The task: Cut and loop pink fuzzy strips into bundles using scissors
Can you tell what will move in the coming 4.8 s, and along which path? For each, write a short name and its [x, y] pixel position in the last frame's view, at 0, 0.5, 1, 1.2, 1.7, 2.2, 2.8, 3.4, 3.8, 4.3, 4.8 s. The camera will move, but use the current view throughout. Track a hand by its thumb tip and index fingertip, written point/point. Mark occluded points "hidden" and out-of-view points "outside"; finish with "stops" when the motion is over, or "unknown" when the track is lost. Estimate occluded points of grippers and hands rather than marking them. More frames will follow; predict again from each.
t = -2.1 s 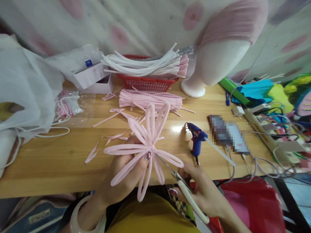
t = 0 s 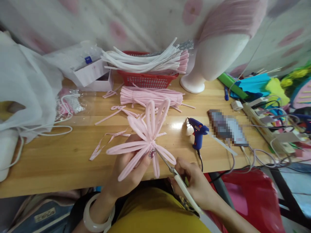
pink looped pipe-cleaner flower: [151, 144] [146, 140] [142, 139] [144, 142] [146, 144] [146, 144] [147, 143] [148, 142] [148, 141] stops
white-handled scissors: [178, 178] [171, 170] [170, 173] [171, 174] [172, 175] [173, 175] [172, 173] [171, 173] [172, 174] [170, 176] [169, 177]
left hand: [151, 149]/[152, 146] [147, 145]/[150, 143] [143, 145]/[142, 142] [145, 148]/[146, 141] [142, 151]/[149, 147] [143, 150]/[150, 144] [142, 147]/[151, 141] [144, 146]/[153, 143] [145, 146]/[150, 143] [146, 146]/[155, 143] [149, 146]/[153, 143]
right hand: [171, 180]/[184, 179] [164, 176]/[174, 174] [161, 181]/[173, 178] [162, 180]/[175, 177] [159, 186]/[175, 178] [160, 187]/[175, 180] [158, 184]/[174, 178] [157, 181]/[173, 177] [159, 182]/[171, 179] [156, 187]/[169, 181] [160, 186]/[167, 182]

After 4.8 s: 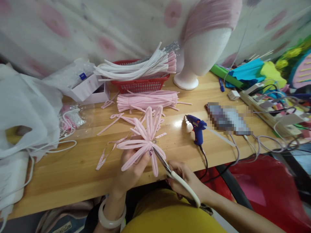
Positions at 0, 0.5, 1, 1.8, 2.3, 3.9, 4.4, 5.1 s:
pink looped pipe-cleaner flower: [150, 143] [154, 120] [153, 110] [155, 114] [142, 124] [160, 144] [161, 148] [133, 137]
white-handled scissors: [174, 176] [171, 155] [162, 147] [163, 145] [159, 154] hidden [175, 166] [163, 157]
left hand: [149, 148]/[152, 145] [153, 151]/[132, 132] [179, 162]/[169, 147] [176, 156]/[165, 139] [138, 123]/[139, 122] [154, 144]/[150, 153] [156, 149]/[151, 153] [132, 142]/[128, 139]
right hand: [166, 186]/[172, 181] [160, 159]/[170, 158] [156, 153]/[162, 151] [157, 150]/[163, 151] [151, 159]/[161, 156] [167, 150]/[166, 157] [169, 151]/[168, 156] [182, 160]/[172, 152]

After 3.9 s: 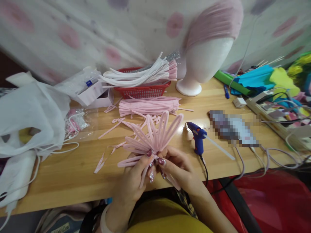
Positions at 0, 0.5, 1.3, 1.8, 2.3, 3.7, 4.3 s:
pink looped pipe-cleaner flower: [155, 152] [156, 156] [130, 142] [126, 144] hidden [139, 149] [139, 150]
white-handled scissors: hidden [167, 177] [161, 164] [178, 170] [165, 183] [168, 183] [168, 182]
left hand: [150, 151]/[146, 160] [151, 156]/[147, 160] [128, 148]/[125, 144] [123, 148]/[119, 145] unknown
right hand: [160, 159]/[159, 167] [160, 160]/[162, 165] [180, 170]/[171, 160] [184, 183]/[174, 171] [152, 209]/[168, 187] [155, 196]/[172, 186] [155, 192]/[172, 185]

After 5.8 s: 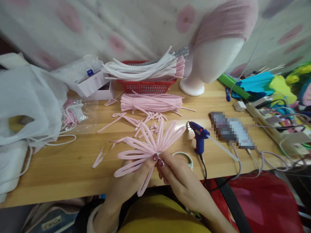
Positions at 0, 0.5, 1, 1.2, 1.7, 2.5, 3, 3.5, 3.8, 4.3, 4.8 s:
pink looped pipe-cleaner flower: [157, 153] [160, 158] [150, 151] [141, 145] [140, 142] [150, 147] [152, 147] [152, 147] [152, 146] [150, 145] [149, 145]
white-handled scissors: [181, 161] [181, 161] [181, 161] [181, 164] [201, 178] [174, 185] [176, 185] [177, 185] [176, 183] [175, 182] [172, 182]
left hand: [157, 154]/[152, 155] [160, 156]/[154, 174] [146, 148]/[147, 170] [137, 145]/[139, 162] [142, 149]/[142, 151] [148, 154]/[153, 152] [151, 155]/[154, 151] [150, 154]/[154, 151] [149, 153]/[155, 152] [149, 153]/[153, 150] [148, 150]/[155, 149]
right hand: [159, 162]/[159, 175] [163, 162]/[167, 179] [177, 153]/[175, 169] [186, 166]/[177, 159] [205, 210]/[192, 185] [167, 207]/[179, 198] [170, 204]/[181, 197] [169, 199]/[183, 196] [169, 196]/[181, 194] [165, 198]/[179, 193] [170, 197]/[177, 192]

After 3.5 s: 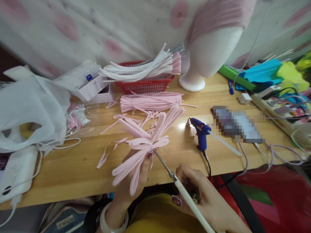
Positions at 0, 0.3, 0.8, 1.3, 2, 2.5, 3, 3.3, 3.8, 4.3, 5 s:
white-handled scissors: [177, 182] [176, 181] [175, 179] [173, 179] [173, 182] [173, 184] [168, 178] [172, 176] [178, 174] [175, 175] [177, 174]
left hand: [149, 152]/[153, 149] [148, 152]/[155, 150] [148, 152]/[153, 149] [147, 149]/[155, 148] [146, 149]/[152, 150] [142, 149]/[146, 143] [146, 149]/[153, 148] [149, 149]/[156, 148] [151, 147]/[154, 146] [149, 147]/[152, 140] [146, 150]/[142, 140]
right hand: [170, 196]/[184, 193] [171, 193]/[183, 191] [166, 195]/[181, 190] [172, 194]/[179, 189] [169, 192]/[172, 186] [174, 195]/[170, 188] [161, 191]/[171, 185] [164, 189]/[173, 182] [166, 183]/[176, 179] [168, 188]/[180, 183] [168, 189]/[183, 181]

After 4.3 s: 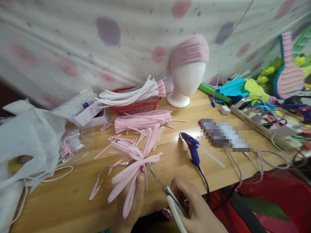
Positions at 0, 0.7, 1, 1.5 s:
left hand: [141, 168]/[145, 160] [140, 171]/[136, 161] unknown

